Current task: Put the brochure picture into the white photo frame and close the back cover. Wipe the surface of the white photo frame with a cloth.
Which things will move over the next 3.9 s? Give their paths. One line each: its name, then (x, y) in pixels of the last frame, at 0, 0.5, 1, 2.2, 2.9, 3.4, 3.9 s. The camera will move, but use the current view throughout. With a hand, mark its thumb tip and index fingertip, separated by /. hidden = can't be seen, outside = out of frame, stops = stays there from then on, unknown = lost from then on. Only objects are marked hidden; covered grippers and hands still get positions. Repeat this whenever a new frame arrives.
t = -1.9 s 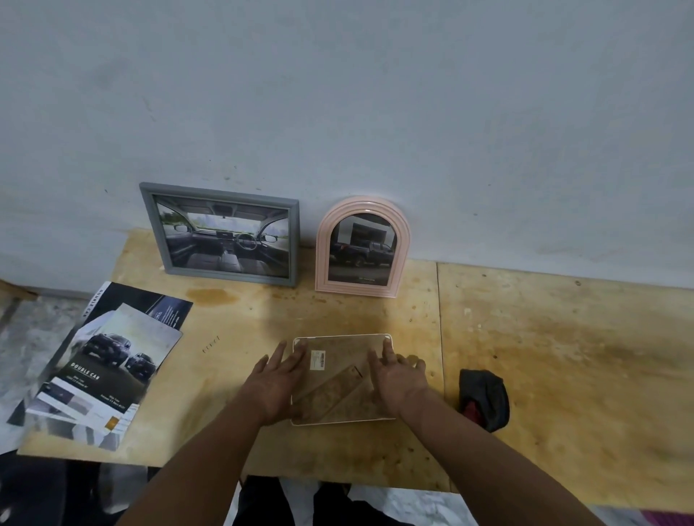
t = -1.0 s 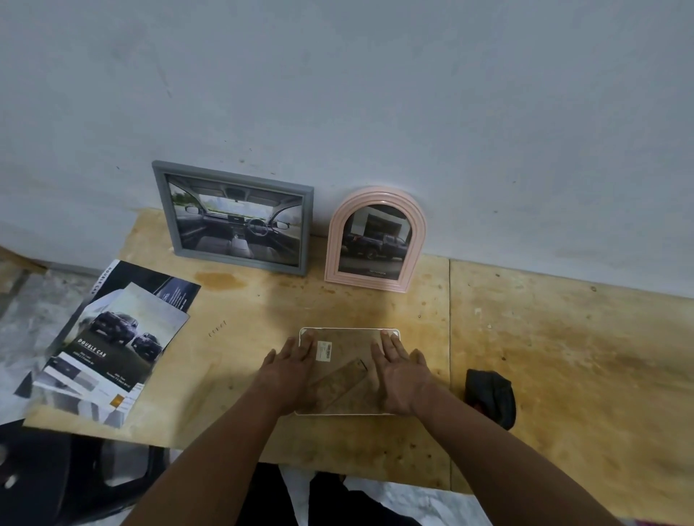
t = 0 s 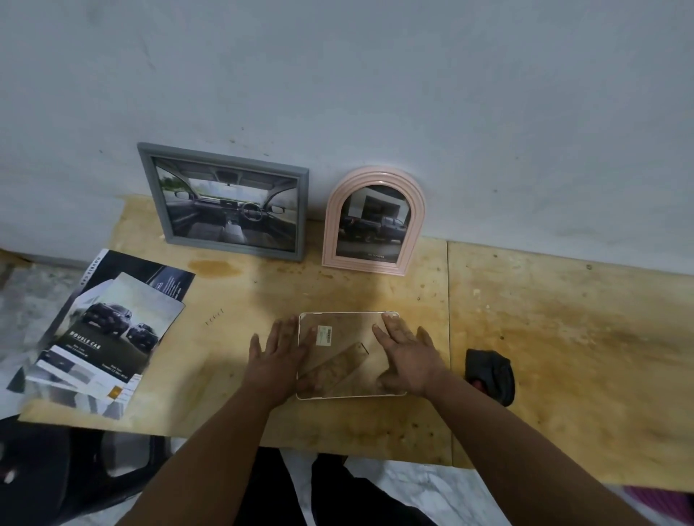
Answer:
white photo frame: (350, 355) (349, 354) (347, 355) (361, 362) (367, 349) (351, 364) (350, 368)
left hand: (319, 382)/(310, 324) (316, 381)/(307, 340) (311, 388)/(303, 347) (343, 405)/(335, 354) (345, 352)/(345, 369) (317, 382)/(315, 389) (314, 410)/(308, 413)
right hand: (379, 379)/(377, 322) (393, 384)/(393, 341) (392, 382)/(394, 340) (413, 361)/(411, 363) (466, 320)/(452, 325) (514, 361)/(523, 369) (477, 380)/(487, 384)

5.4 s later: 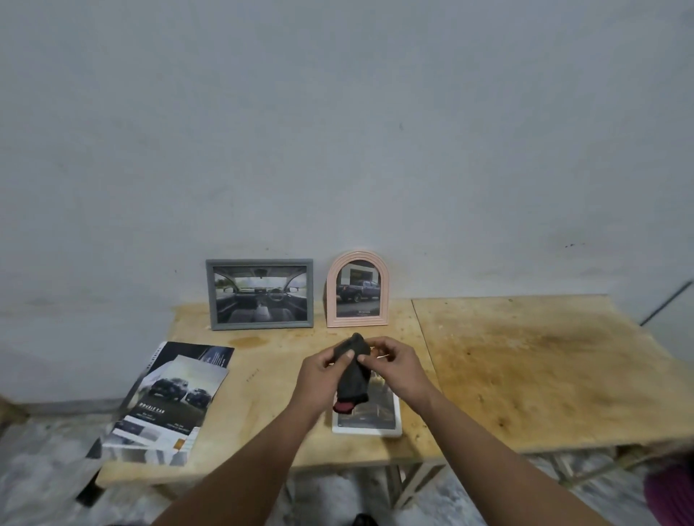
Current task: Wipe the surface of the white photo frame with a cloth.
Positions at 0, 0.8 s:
dark gray and red cloth: (352, 374) (341, 429)
left hand: (351, 351)/(354, 345) (331, 373)/(341, 379)
right hand: (360, 358)/(362, 348) (347, 379)/(347, 389)

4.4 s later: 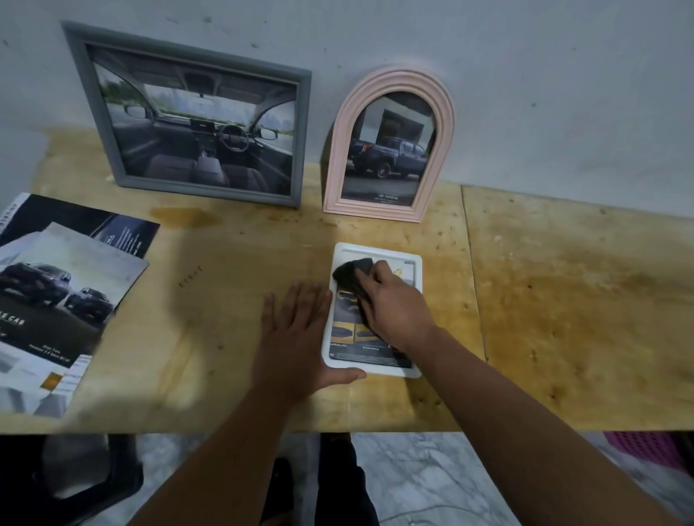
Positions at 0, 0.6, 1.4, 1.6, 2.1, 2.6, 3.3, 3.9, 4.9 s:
dark gray and red cloth: (352, 278) (352, 321) (351, 349) (402, 308) (355, 333) (395, 311) (380, 337) (355, 269) (395, 271)
right hand: (362, 300)/(358, 273) (365, 325)/(347, 304) (358, 360)/(341, 345) (413, 313)/(403, 293) (363, 352)/(350, 326) (403, 323)/(395, 306) (387, 349)/(382, 336) (361, 273)/(357, 266) (404, 270)/(401, 268)

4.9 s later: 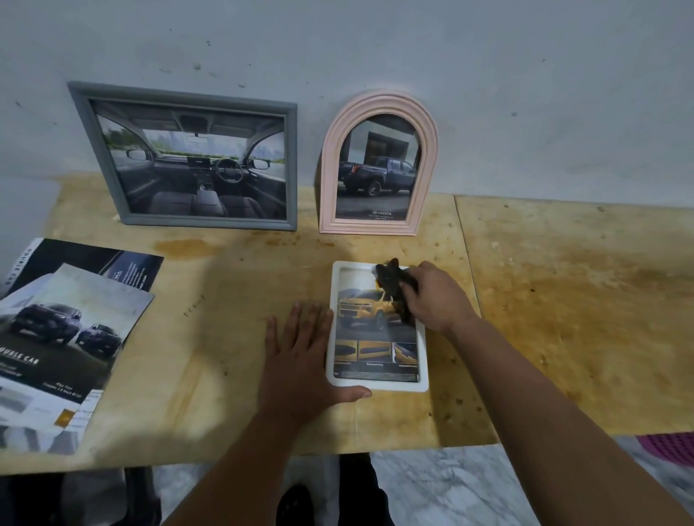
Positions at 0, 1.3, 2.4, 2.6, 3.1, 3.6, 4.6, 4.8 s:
dark gray and red cloth: (395, 284) (368, 310) (357, 361) (400, 286) (391, 324) (397, 343) (357, 365) (374, 282)
right hand: (403, 283)/(401, 281) (385, 313)/(367, 291) (378, 371)/(359, 354) (411, 293)/(404, 272) (406, 327)/(395, 306) (409, 353)/(411, 336) (369, 360)/(350, 361) (388, 287)/(379, 266)

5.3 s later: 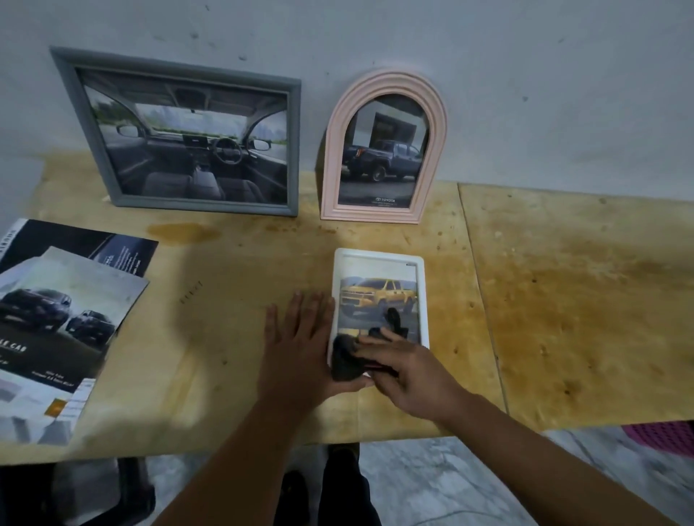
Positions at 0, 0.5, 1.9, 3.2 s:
white photo frame: (378, 313) (380, 314) (386, 316) (463, 260)
dark gray and red cloth: (352, 356) (353, 296) (457, 331) (554, 356)
left hand: (371, 381)/(329, 306) (372, 382)/(329, 303) (373, 384)/(327, 302) (446, 272)/(411, 257)
right hand: (372, 370)/(351, 350) (369, 314)/(352, 293) (458, 319)/(443, 316) (504, 268)/(502, 255)

